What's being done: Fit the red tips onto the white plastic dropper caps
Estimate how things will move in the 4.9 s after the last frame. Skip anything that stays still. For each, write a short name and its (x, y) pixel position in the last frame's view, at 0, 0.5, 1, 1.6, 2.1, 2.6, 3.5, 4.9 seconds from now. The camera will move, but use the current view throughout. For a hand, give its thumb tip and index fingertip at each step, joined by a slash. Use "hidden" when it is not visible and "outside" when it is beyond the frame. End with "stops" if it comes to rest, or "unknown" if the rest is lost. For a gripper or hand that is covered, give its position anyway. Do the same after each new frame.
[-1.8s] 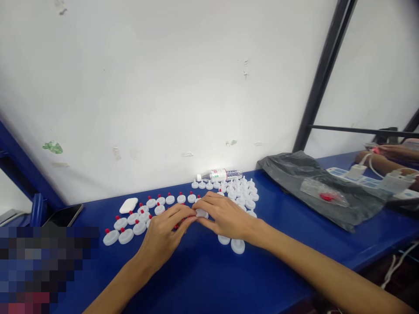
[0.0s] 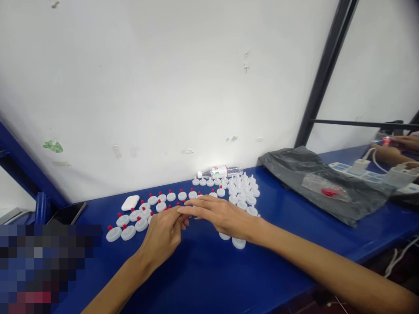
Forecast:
white plastic dropper cap: (209, 197) (218, 190) (213, 207) stops
white plastic dropper cap: (233, 210) (233, 210) (233, 210) (233, 210) (233, 210) (233, 210) (231, 209) (202, 208)
small red tip: hidden (209, 192) (211, 197) (213, 204) stops
left hand: (181, 215)/(188, 222) (188, 214)/(191, 212) (185, 217)/(187, 217) (189, 216)/(191, 216) (187, 214)/(192, 208) (182, 213)/(188, 207) (181, 210)/(186, 205) (189, 218)/(196, 211)
right hand: (210, 213)/(179, 209) (211, 193)/(209, 191) (211, 205)/(212, 203) (215, 181)/(222, 191) (215, 180)/(221, 189) (216, 178)/(222, 188) (229, 203)/(233, 207) (199, 210)/(194, 204)

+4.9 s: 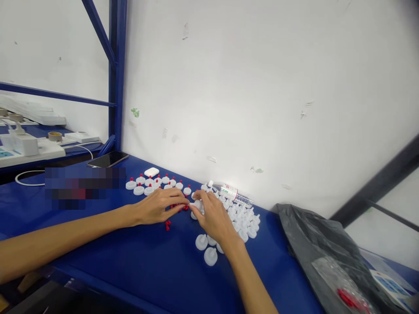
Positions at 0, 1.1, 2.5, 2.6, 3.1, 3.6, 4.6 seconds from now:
white plastic dropper cap: (196, 207) (192, 202) (185, 202) (185, 203) (199, 200) (214, 208) (213, 216)
white plastic dropper cap: (211, 240) (211, 240) (211, 240) (211, 240) (211, 240) (211, 240) (214, 231)
small red tip: (187, 206) (186, 203) hidden hidden (193, 197) (217, 202) (218, 209)
left hand: (182, 205)/(190, 205) (181, 202)/(189, 199) (178, 202)/(179, 207) (177, 202)/(179, 208) (178, 199)/(180, 206) (178, 224)/(172, 225) (183, 203)/(171, 210)
right hand: (193, 206)/(192, 198) (193, 205)/(187, 193) (181, 209)/(181, 194) (181, 209)/(180, 194) (197, 200)/(195, 197) (215, 204)/(217, 207) (216, 231)/(213, 228)

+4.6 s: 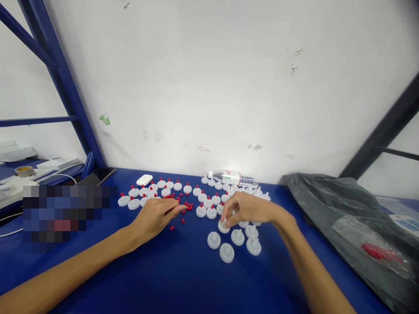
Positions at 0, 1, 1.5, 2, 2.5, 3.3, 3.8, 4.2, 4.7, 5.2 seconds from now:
white plastic dropper cap: (224, 225) (202, 201) (196, 208) (195, 207) (185, 207) (193, 209) (223, 189) stops
small red tip: hidden (184, 203) (186, 206) (185, 204) (178, 206) (182, 207) (216, 184) (219, 183) stops
left hand: (183, 207)/(172, 217) (182, 205)/(184, 202) (186, 208)/(189, 202) (184, 205)/(187, 204) (178, 201)/(175, 218) (177, 205)/(176, 219) (175, 199)/(174, 213) (172, 200)/(173, 212) (171, 199)/(171, 211) (170, 203)/(169, 215)
right hand: (225, 228)/(222, 225) (197, 202)/(199, 198) (185, 216)/(194, 206) (184, 216)/(189, 201) (184, 213)/(178, 198) (189, 207)/(184, 204) (217, 186)/(215, 184) (220, 185)/(218, 184) stops

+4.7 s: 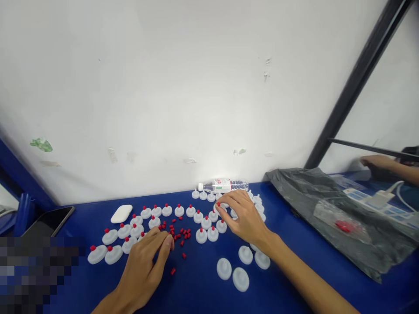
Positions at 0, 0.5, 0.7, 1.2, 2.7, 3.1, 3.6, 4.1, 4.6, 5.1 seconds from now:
white plastic dropper cap: (222, 208) (225, 210) (230, 209) (238, 207) (203, 251) (210, 250) stops
white plastic dropper cap: (224, 269) (224, 269) (224, 269) (224, 269) (224, 269) (224, 269) (222, 266) (207, 233) (207, 244) (207, 247)
small red tip: (218, 204) (221, 206) (223, 205) (230, 201) (202, 245) (210, 244) stops
small red tip: hidden hidden hidden hidden hidden hidden hidden (188, 246) (193, 250) (200, 255)
left hand: (168, 239)/(171, 254) (168, 245)/(170, 261) (168, 245)/(170, 262) (172, 251)/(170, 273) (166, 236)/(162, 253) (182, 260)/(185, 255) (181, 263)/(183, 264) (187, 252)/(192, 250) (192, 265)/(202, 258) (191, 262)/(201, 257)
right hand: (221, 208)/(218, 207) (222, 209)/(218, 207) (225, 207)/(221, 205) (230, 202)/(224, 199) (203, 254)/(203, 254) (212, 244)/(209, 239) (223, 283)/(222, 272) (210, 247)/(205, 243) (205, 259)/(199, 249) (203, 260)/(205, 254)

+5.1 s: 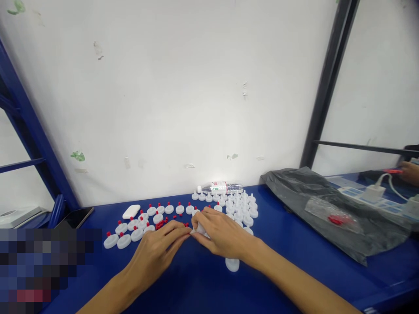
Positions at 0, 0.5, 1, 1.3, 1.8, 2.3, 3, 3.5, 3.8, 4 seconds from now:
white plastic dropper cap: (200, 230) (197, 231) (192, 239) (187, 247) (191, 239) (218, 204) (217, 205) (220, 211) (222, 217) (221, 217)
small red tip: (191, 231) (189, 238) (187, 246) (187, 245) (186, 244) (220, 203) (220, 201) (223, 206) hidden hidden
left hand: (184, 236)/(192, 233) (185, 238)/(194, 234) (192, 251)/(191, 220) (190, 260)/(193, 248) (185, 236)/(189, 234) (174, 249)/(162, 259) (169, 251)/(165, 256) (174, 253)/(166, 259) stops
right hand: (194, 235)/(196, 231) (195, 238)/(193, 233) (190, 243)/(185, 237) (183, 254)/(176, 244) (186, 245)/(184, 240) (211, 204)/(215, 206) (219, 201)/(217, 205) (222, 208)/(222, 212) (221, 211)/(222, 215) (219, 210)/(221, 208)

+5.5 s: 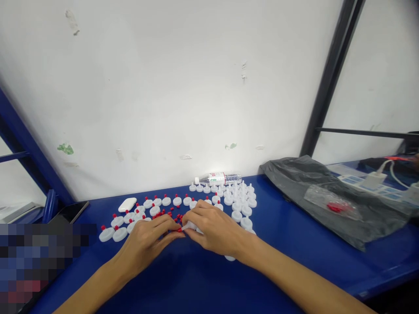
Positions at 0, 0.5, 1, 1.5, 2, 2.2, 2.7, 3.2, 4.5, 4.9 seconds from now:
white plastic dropper cap: (190, 227) (189, 225) (184, 224) (185, 225) (183, 228) (180, 225) (156, 235) stops
white plastic dropper cap: (230, 256) (230, 256) (230, 256) (230, 256) (230, 256) (230, 256) (229, 251) (201, 256) (190, 240) (191, 226)
small red tip: (180, 230) (180, 230) hidden hidden hidden (172, 222) hidden hidden hidden hidden
small red tip: hidden hidden hidden hidden hidden hidden hidden hidden (186, 231) (182, 218)
left hand: (180, 234)/(179, 232) (182, 233)/(180, 234) (171, 227)/(170, 241) (170, 232)/(172, 246) (172, 231)/(171, 246) (170, 225)/(160, 245) (153, 224)/(146, 235) (163, 229)/(168, 228) (184, 232)/(186, 233) (180, 222)/(180, 222)
right hand: (187, 230)/(186, 228) (185, 232)/(180, 224) (183, 234)/(178, 218) (182, 239)/(179, 222) (178, 242)/(178, 225) (186, 219)/(185, 206) (224, 249)/(225, 243) (204, 268)/(195, 261) (183, 255)/(191, 243) (185, 236)/(182, 225)

